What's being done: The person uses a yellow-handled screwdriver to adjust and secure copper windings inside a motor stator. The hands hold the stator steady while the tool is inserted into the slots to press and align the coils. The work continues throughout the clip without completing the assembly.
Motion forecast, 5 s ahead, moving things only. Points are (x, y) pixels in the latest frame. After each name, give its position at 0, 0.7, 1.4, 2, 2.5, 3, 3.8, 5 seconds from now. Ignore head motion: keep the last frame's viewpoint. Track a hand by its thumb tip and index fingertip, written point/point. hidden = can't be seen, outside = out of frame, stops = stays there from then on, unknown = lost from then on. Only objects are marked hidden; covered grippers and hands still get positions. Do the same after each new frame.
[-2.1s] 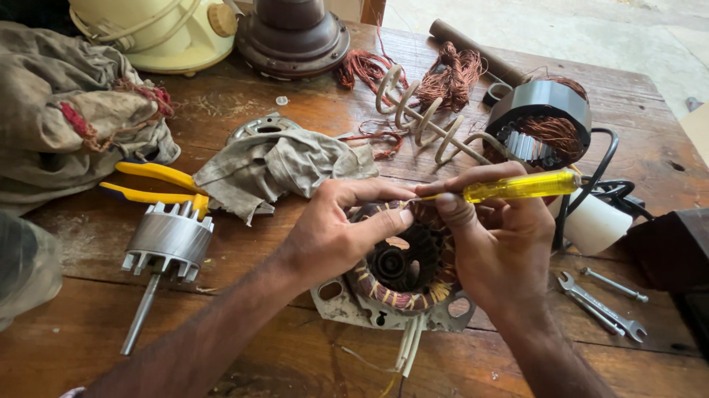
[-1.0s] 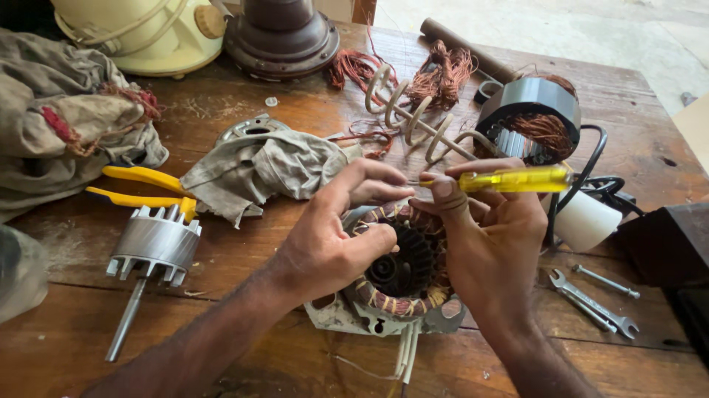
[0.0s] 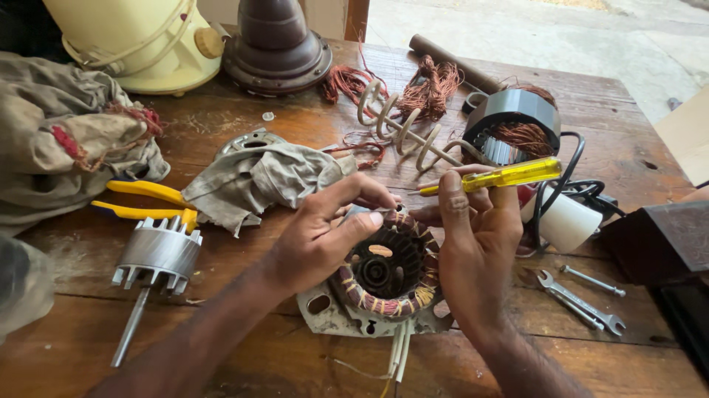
yellow-handled screwdriver: (492, 179) (490, 179) (497, 178) (449, 212) (449, 195) (464, 211) (452, 216) (470, 232)
left hand: (373, 221)/(389, 208) (361, 237)/(383, 214) (357, 205)/(381, 196) (352, 184)/(378, 190) (353, 183)/(374, 168) (354, 187)/(376, 180) (355, 187)/(376, 181) (374, 229)/(385, 214)
right hand: (453, 178)/(455, 169) (448, 180)/(449, 170) (444, 184)/(456, 164) (398, 217)/(425, 196) (403, 209)/(424, 191) (412, 208)/(440, 195) (399, 215)/(422, 206) (414, 218)/(448, 205)

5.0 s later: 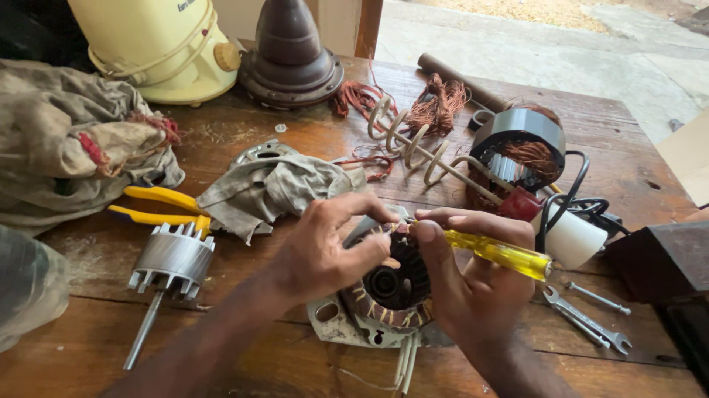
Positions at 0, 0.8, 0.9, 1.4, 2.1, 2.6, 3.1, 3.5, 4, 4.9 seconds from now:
yellow-handled screwdriver: (481, 245) (480, 243) (479, 243) (480, 246) (480, 226) (474, 225) (465, 220) (477, 233) (464, 243) (471, 247)
copper-wound motor stator in metal housing: (390, 281) (390, 282) (388, 281) (388, 280) (393, 278) (393, 280) (391, 280) (393, 282) (370, 282) (395, 284)
right hand: (426, 230)/(460, 218) (428, 229)/(455, 219) (426, 229)/(454, 219) (425, 230)/(452, 220) (429, 217)/(455, 211) (421, 218)/(447, 209) (416, 222)/(442, 212) (425, 222)/(452, 219) stops

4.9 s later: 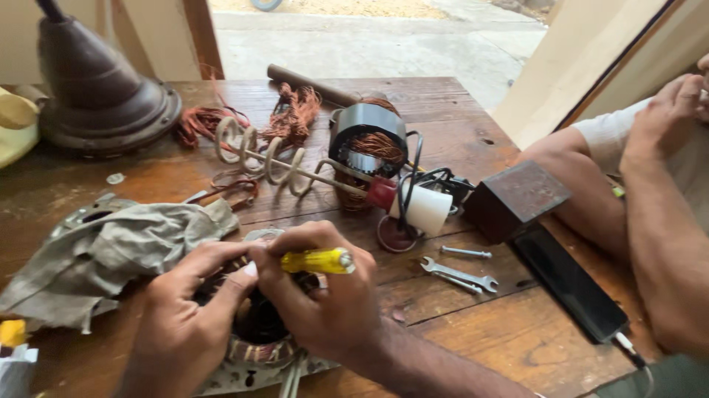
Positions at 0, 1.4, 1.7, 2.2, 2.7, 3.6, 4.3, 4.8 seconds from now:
yellow-handled screwdriver: (305, 262) (324, 265) (338, 262) (375, 220) (353, 225) (349, 220) stops
copper-wound motor stator in metal housing: (261, 318) (259, 316) (257, 318) (257, 296) stops
left hand: (247, 272)/(255, 253) (253, 269)/(267, 252) (246, 273)/(253, 249) (229, 256)/(234, 236) (242, 282)/(236, 249) (267, 294)/(248, 240) (271, 292)/(246, 229) (270, 293)/(245, 229)
right hand: (256, 260)/(280, 244) (273, 261)/(295, 236) (284, 255)/(309, 222) (339, 203)/(352, 178) (308, 214)/(338, 187) (303, 213)/(333, 184) (300, 213)/(328, 184) (297, 214)/(324, 186)

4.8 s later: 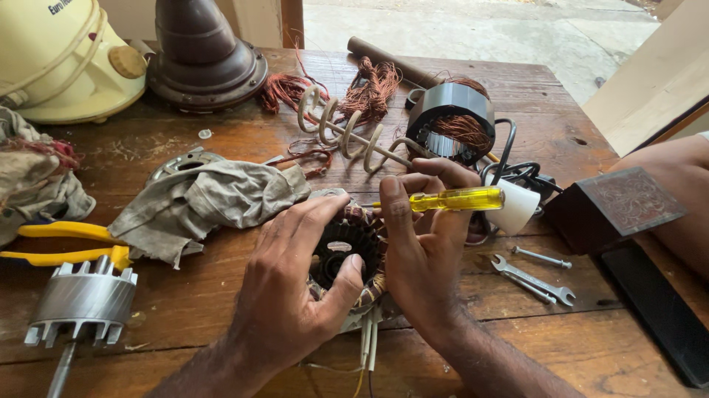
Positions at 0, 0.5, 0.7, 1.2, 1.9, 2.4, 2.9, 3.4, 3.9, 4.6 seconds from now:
yellow-handled screwdriver: (439, 201) (436, 202) (435, 202) (457, 197) (413, 242) (394, 256) (388, 279) (452, 203) (409, 250) (453, 212)
copper-wound motor stator in metal housing: (346, 262) (344, 260) (344, 260) (346, 261) (345, 264) (333, 262) (327, 268) (353, 260) (341, 260) (345, 261)
left hand: (354, 262)/(338, 195) (353, 262)/(335, 190) (353, 262)/(333, 190) (353, 263)/(332, 190) (353, 263)/(332, 191) (354, 263)/(330, 200) (352, 264)/(334, 207) (356, 261)/(347, 210) (355, 260)/(345, 203) (371, 296)/(320, 173)
right hand: (390, 187)/(422, 162) (389, 188)/(419, 164) (389, 188)/(417, 163) (411, 174)/(432, 160) (351, 189)/(336, 157) (342, 225)/(334, 193) (333, 245)/(335, 200) (430, 165)/(460, 110) (375, 211)/(404, 156) (432, 171)/(425, 159)

